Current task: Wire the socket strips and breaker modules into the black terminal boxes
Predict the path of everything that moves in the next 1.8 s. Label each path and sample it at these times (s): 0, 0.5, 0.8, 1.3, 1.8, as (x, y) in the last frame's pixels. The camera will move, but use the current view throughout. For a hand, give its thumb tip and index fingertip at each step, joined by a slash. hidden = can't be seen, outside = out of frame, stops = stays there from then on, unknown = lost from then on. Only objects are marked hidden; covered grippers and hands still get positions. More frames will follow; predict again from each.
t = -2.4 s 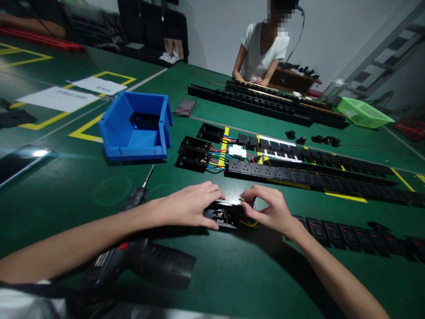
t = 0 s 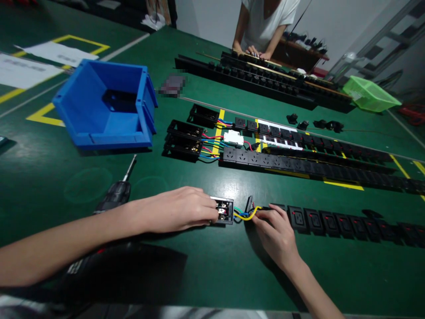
black terminal box: (218, 211) (219, 212) (219, 212) (218, 213) (208, 219)
yellow, blue and green wire bundle: (246, 214) (247, 214) (247, 214) (248, 216) (248, 227)
left hand: (209, 221)/(211, 226) (211, 223)/(211, 228) (211, 225)/(213, 230) (213, 226)/(215, 230) (210, 204)/(214, 202)
right hand: (260, 222)/(253, 220) (258, 219)/(255, 219) (259, 219)/(254, 219) (261, 227)/(256, 222) (116, 303)/(118, 245)

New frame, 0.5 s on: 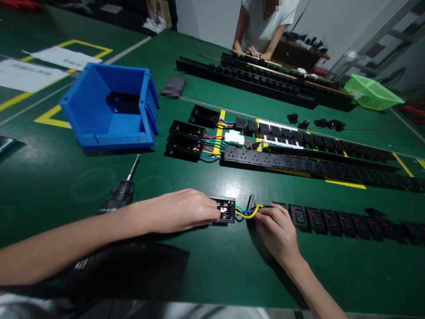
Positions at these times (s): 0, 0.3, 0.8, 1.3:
black terminal box: (220, 210) (220, 210) (220, 211) (209, 217)
yellow, blue and green wire bundle: (248, 213) (248, 212) (249, 214) (249, 225)
left hand: (212, 221)/(213, 226) (212, 223)/(214, 227) (215, 223)/(216, 227) (212, 202)/(215, 200)
right hand: (259, 218)/(256, 217) (260, 218)/(255, 217) (262, 225)/(257, 220) (122, 297)/(123, 241)

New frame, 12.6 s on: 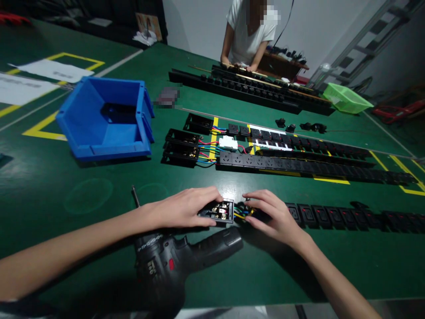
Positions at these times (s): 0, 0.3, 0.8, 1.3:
right hand: (247, 220)/(243, 207) (251, 220)/(248, 216) (251, 220)/(247, 213) (252, 220)/(247, 211)

